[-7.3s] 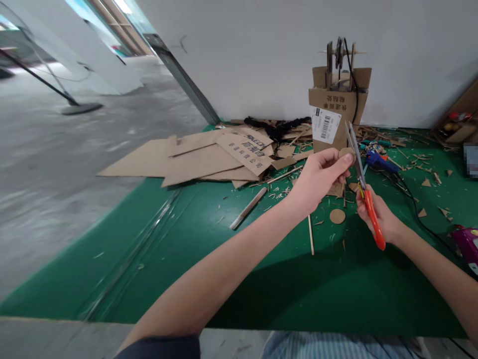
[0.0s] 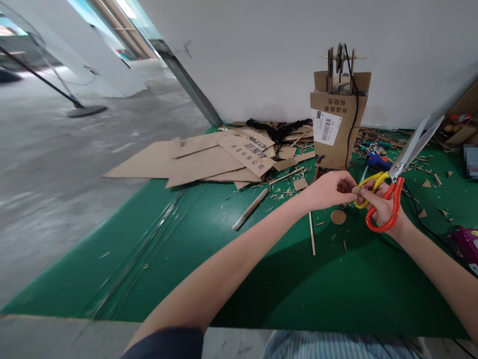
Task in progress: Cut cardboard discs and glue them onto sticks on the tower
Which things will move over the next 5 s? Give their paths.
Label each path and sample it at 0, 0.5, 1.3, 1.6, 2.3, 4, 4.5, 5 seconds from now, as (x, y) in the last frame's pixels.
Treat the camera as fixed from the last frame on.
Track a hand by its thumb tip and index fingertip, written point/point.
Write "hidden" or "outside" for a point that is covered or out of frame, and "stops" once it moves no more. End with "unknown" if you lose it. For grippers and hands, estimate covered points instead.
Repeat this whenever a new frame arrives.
orange and yellow scissors: (393, 176) (388, 176) (366, 187) (367, 187) (367, 187) (367, 188) hidden hidden
small cardboard disc: (356, 189) (347, 163) (350, 153) (350, 154) (349, 155) (351, 162) stops
left hand: (358, 198)/(355, 194) (348, 164)/(341, 164) (354, 154)/(348, 158) (355, 156)/(348, 162) (352, 156)/(346, 161) (354, 164)/(352, 173) stops
right hand: (360, 189)/(368, 187) (363, 189)/(359, 192) (354, 205)/(351, 198) (355, 203)/(355, 203) (355, 202)/(358, 202) (353, 204)/(361, 202) unknown

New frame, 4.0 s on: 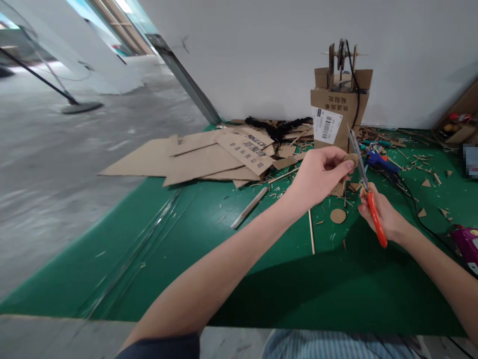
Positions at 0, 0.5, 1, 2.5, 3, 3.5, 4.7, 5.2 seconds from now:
orange and yellow scissors: (367, 187) hidden hidden (374, 182) (368, 186) (367, 186) (390, 168) (402, 171)
left hand: (354, 162)/(352, 171) (354, 157)/(353, 166) (351, 160)/(352, 170) (349, 157)/(350, 166) (349, 153)/(343, 153) (349, 156)/(346, 158) (354, 163)/(351, 150) (352, 175)/(350, 164)

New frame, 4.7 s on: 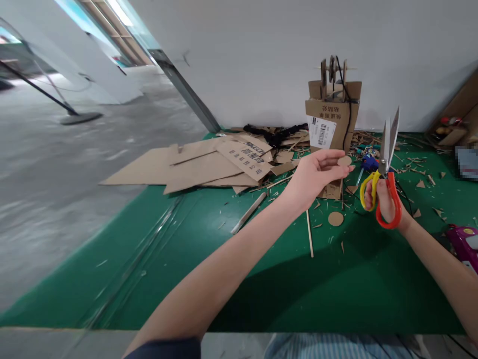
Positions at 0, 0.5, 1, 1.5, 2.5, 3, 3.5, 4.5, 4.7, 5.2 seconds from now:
orange and yellow scissors: (384, 172) (395, 174) (396, 171) (383, 170) (375, 171) (374, 172) (361, 190) (360, 190) (360, 188) (369, 183)
small cardboard disc: (344, 161) (347, 171) (338, 221) (338, 215) stops
cardboard strip: (282, 169) (282, 169) (282, 169) (282, 169) (290, 165) (269, 141) (220, 87) (332, 153) (335, 155) (345, 150)
left hand: (348, 167)/(345, 155) (347, 179)/(344, 168) (334, 228)/(339, 223) (337, 225)/(340, 215) (289, 175)/(283, 169) unknown
right hand: (377, 179)/(368, 194) (376, 181)/(378, 195) (377, 177)/(384, 190) (368, 179)/(377, 188) (362, 183)/(371, 187) (363, 184)/(370, 189) (347, 207)/(352, 198) (348, 205)/(345, 196) (350, 203)/(347, 199) (357, 194)/(366, 203)

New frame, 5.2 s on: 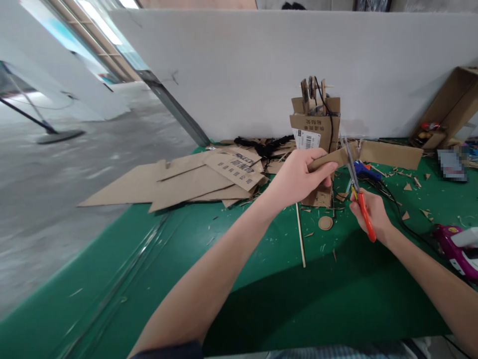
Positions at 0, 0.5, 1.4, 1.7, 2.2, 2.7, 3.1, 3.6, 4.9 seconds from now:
orange and yellow scissors: (357, 189) (376, 177) (353, 197) stops
cardboard strip: (329, 161) (323, 151) (299, 140) (301, 149) (312, 141) (325, 156) (322, 151) (328, 160) (331, 165)
left hand: (335, 165)/(329, 178) (332, 156)/(322, 165) (312, 148)/(310, 135) (308, 150)/(291, 133) (311, 143)/(302, 144) (330, 157)/(320, 160) (325, 156)/(316, 156) (335, 164)/(321, 171) (339, 171)/(319, 178)
right hand: (345, 201)/(355, 209) (364, 181)/(362, 199) (347, 211)/(343, 216) (346, 210)/(343, 214) (340, 208)/(339, 212) (340, 207)/(338, 212) (339, 205)/(338, 211) (341, 205)/(340, 211) (338, 205)/(337, 206)

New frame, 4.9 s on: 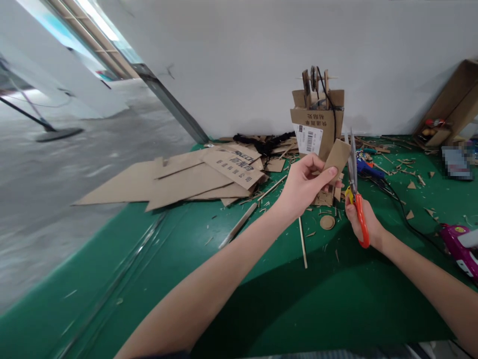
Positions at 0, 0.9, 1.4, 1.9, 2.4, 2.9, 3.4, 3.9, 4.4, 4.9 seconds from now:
left hand: (343, 168)/(322, 175) (335, 164)/(319, 170) (338, 169)/(321, 172) (343, 173)/(324, 176) (340, 168)/(323, 174) (340, 169)/(322, 174) (341, 172)/(321, 176) (337, 166)/(319, 171) (337, 168)/(320, 173) (332, 166)/(316, 170)
right hand: (341, 204)/(339, 205) (342, 207)/(347, 201) (346, 204)/(345, 203) (346, 204)/(346, 202) (347, 202)/(349, 200) (346, 204)/(345, 202) (347, 205)/(348, 205) (348, 204)/(348, 201) (348, 201)/(352, 204) (349, 201)/(350, 200)

